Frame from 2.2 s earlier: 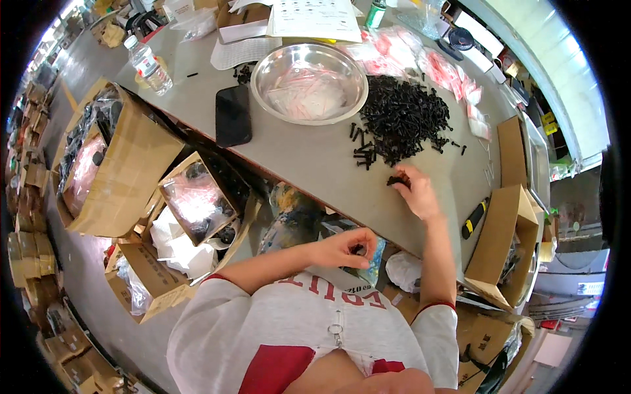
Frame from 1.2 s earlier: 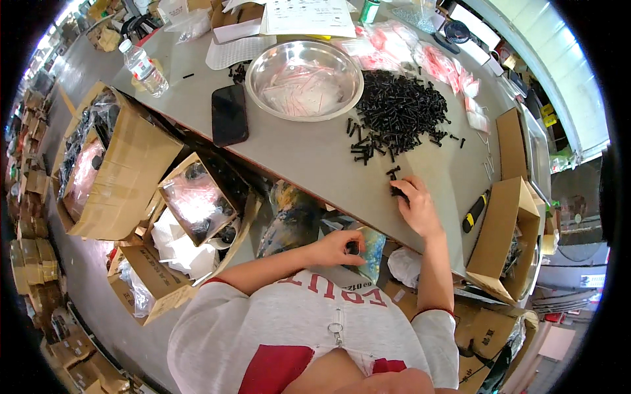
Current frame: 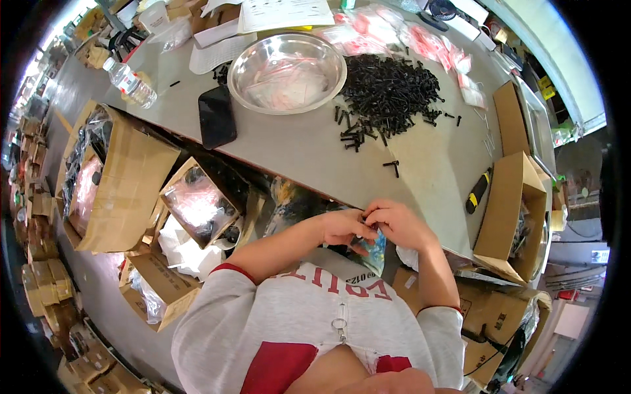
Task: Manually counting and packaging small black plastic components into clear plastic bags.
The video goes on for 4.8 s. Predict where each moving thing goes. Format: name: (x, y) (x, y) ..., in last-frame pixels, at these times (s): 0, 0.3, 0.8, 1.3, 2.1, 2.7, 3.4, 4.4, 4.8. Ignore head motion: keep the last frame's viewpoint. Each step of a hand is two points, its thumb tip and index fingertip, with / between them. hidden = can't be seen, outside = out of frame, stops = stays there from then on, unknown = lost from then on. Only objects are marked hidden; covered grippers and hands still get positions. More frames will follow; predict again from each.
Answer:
small clear zip bag: (359, 242) (371, 221) (376, 192) (377, 201) (396, 210) (528, 208) hidden hidden hidden
small clear zip bag: hidden hidden hidden hidden hidden hidden (312, 92) (381, 165) (372, 187)
handful of black screws: (368, 221) (371, 220) (374, 196) (375, 203) (398, 211) (528, 209) hidden hidden hidden
left hand: (376, 232)/(378, 230) (377, 236)/(386, 222) (379, 208)/(388, 181) (374, 195)/(374, 192) (384, 206)/(383, 199) (305, 68)/(300, 67) (311, 91)/(308, 100) (317, 162)/(310, 162) (349, 203)/(350, 194)
right hand: (380, 225)/(369, 218) (393, 226)/(385, 214) (392, 199)/(393, 194) (384, 201)/(388, 195) (390, 208)/(394, 203) (516, 217)/(514, 219) (398, 199)/(405, 192) (388, 169)/(403, 158) (372, 191)/(392, 177)

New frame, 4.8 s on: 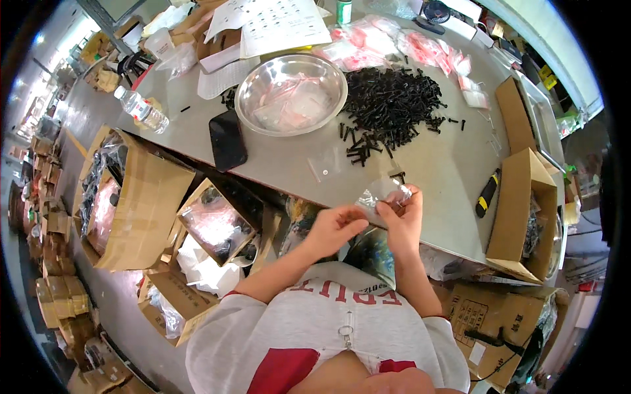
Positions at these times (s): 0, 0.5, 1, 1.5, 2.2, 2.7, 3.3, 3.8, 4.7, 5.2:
small clear zip bag: (380, 199) (365, 220) (364, 226) (369, 230) (350, 234) (338, 236) (365, 226) (365, 232) (361, 226) (363, 234)
left hand: (358, 216)/(359, 208) (359, 222)/(361, 226) (363, 231)/(364, 231) (362, 232)/(359, 231) (329, 240)/(328, 226) (329, 225)/(327, 223) (356, 230)/(355, 226) (359, 233)/(357, 229) (355, 227)/(357, 226) (362, 233)/(354, 232)
right hand: (380, 203)/(399, 188) (378, 218)/(399, 198) (372, 231)/(379, 221) (377, 232)/(372, 225) (384, 234)/(384, 230) (351, 242)/(353, 225) (371, 220)/(367, 218) (373, 223)/(367, 221) (366, 233)/(370, 224) (371, 233)/(369, 227)

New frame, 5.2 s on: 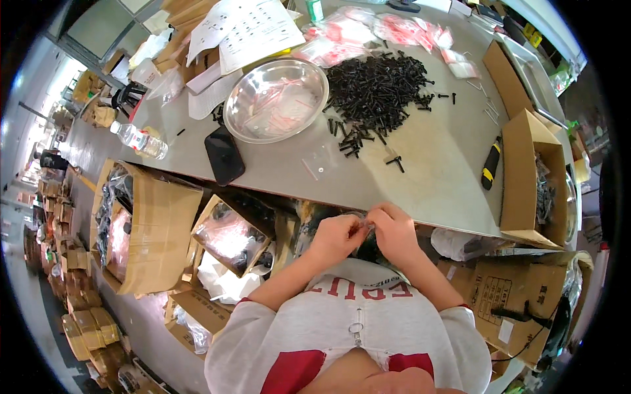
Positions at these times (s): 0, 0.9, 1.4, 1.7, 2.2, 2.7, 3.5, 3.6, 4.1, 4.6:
small clear zip bag: (367, 226) (353, 224) (357, 231) (352, 234) (351, 238) (355, 236) (364, 239) (365, 237) (369, 234) (371, 226)
handful of black screws: hidden hidden (399, 163) (397, 162) (369, 161) (364, 170) (380, 194) (378, 194) (371, 222) (370, 226)
left hand: (366, 226)/(358, 225) (352, 200)/(343, 205) (370, 240)/(360, 226) (365, 244)/(355, 229) (366, 247)/(357, 234) (369, 244)/(360, 232) (380, 227)/(385, 223) (379, 223)/(384, 222) (380, 234)/(382, 227) (382, 243)/(387, 225)
right hand: (375, 224)/(371, 218) (387, 243)/(369, 235) (406, 169)/(405, 157) (402, 165)/(397, 157) (373, 165)/(369, 156) (372, 173)/(369, 166) (389, 201)/(383, 182) (387, 204)/(379, 187) (379, 224)/(369, 217) (379, 218)/(376, 210)

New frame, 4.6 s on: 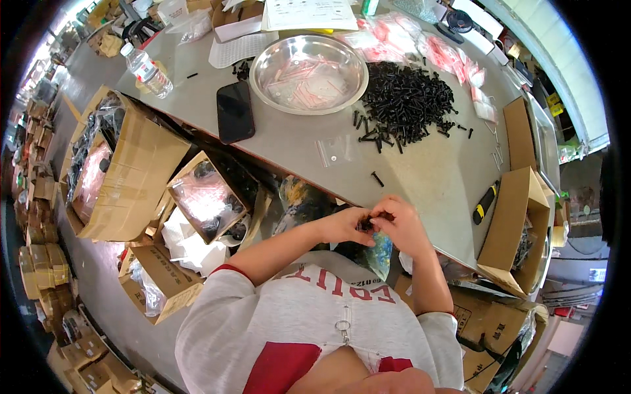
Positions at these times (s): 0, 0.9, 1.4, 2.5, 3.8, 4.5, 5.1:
small clear zip bag: (365, 227) (355, 234) (345, 226) (347, 223) (381, 217) (395, 200) (520, 208)
handful of black screws: (365, 226) (355, 234) (345, 226) (347, 223) hidden (394, 202) (518, 208)
handful of black screws: hidden (391, 172) (388, 150) (382, 149) (381, 213) (394, 202) (518, 208)
left hand: (372, 246)/(381, 230) (367, 250)/(374, 228) (357, 246)/(358, 228) (361, 238)/(358, 229) (388, 237)/(398, 220) (393, 192)/(391, 190) (332, 176)/(331, 153)
right hand: (377, 220)/(376, 213) (390, 174)/(394, 162) (386, 156)/(392, 149) (381, 157)/(386, 146) (395, 225)/(392, 214) (401, 201)/(407, 195) (512, 220)/(511, 221)

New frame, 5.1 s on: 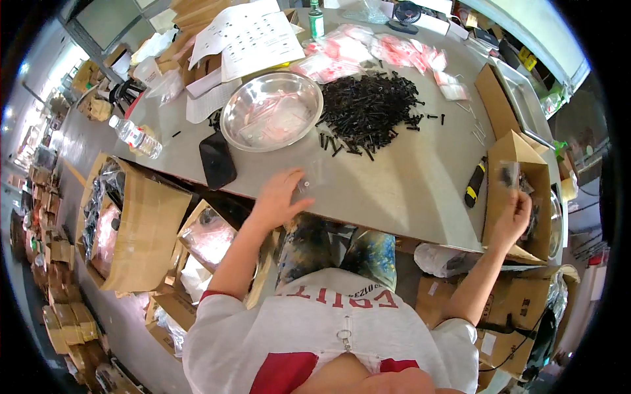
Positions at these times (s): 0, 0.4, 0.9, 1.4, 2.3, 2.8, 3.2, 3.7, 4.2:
small clear zip bag: (309, 180) (322, 223) (359, 231) (364, 231) (359, 234) (359, 226) (363, 228) (351, 243) (354, 247)
left hand: (312, 198)/(307, 178) (312, 216)/(313, 210) (351, 228)/(352, 228) (360, 229)/(353, 227) (358, 221)/(357, 227) (357, 191)/(349, 210) (374, 233)/(368, 218) (367, 254)/(362, 239) (367, 261)/(363, 246)
right hand: (503, 190)/(503, 192) (381, 229)/(383, 222) (362, 229)/(363, 224) (375, 227)/(371, 223) (370, 241)/(366, 236) (387, 253)/(372, 240) (403, 198)/(394, 190) (435, 127)/(437, 118) (432, 137)/(431, 130)

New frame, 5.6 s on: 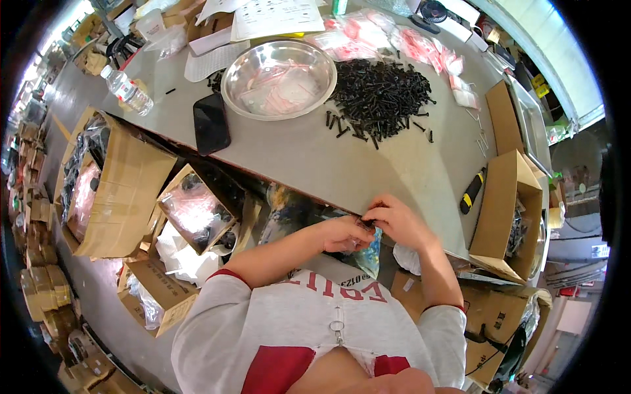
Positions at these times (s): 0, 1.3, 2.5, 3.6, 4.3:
small clear zip bag: (360, 239) (354, 242) (355, 245) (340, 241) (359, 225)
handful of black screws: (367, 223) (354, 242) (355, 246) (340, 242) hidden
handful of black screws: hidden (417, 130) (406, 156) (359, 153) (358, 221)
left hand: (373, 236)/(369, 235) (363, 260)/(362, 246) (372, 242)/(370, 241) (358, 236)/(358, 233) (367, 245)/(380, 225)
right hand: (378, 222)/(369, 214) (421, 135)/(419, 124) (411, 161)/(402, 141) (363, 160)/(362, 146) (374, 222)/(368, 213)

